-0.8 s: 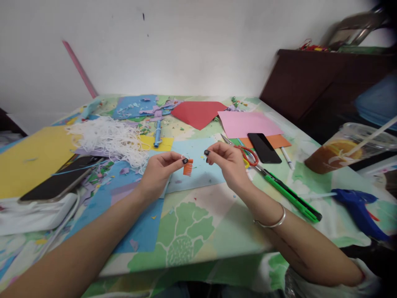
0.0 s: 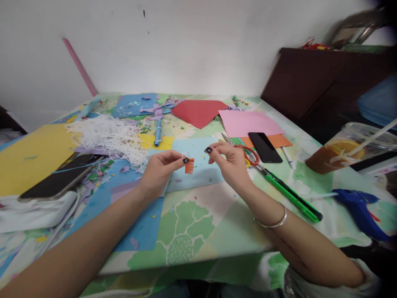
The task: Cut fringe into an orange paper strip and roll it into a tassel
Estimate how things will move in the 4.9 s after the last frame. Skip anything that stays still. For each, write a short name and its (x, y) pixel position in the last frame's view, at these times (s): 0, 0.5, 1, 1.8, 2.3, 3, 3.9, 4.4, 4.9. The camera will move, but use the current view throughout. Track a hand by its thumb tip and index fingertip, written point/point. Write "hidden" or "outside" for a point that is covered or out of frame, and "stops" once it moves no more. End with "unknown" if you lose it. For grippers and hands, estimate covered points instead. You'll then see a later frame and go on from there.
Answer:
left hand: (189, 160)/(187, 159) (191, 164)/(190, 164) (191, 162)/(191, 167) (194, 165)/(194, 170) (195, 166)/(193, 174) (193, 166)/(193, 168) stops
right hand: (209, 152)/(208, 155) (193, 166)/(195, 163) (196, 167)/(196, 166) (200, 166)/(193, 168) (194, 167)/(192, 165) (194, 167)/(194, 167) (195, 167)/(196, 167) (196, 166)/(196, 164) (194, 169)/(195, 166)

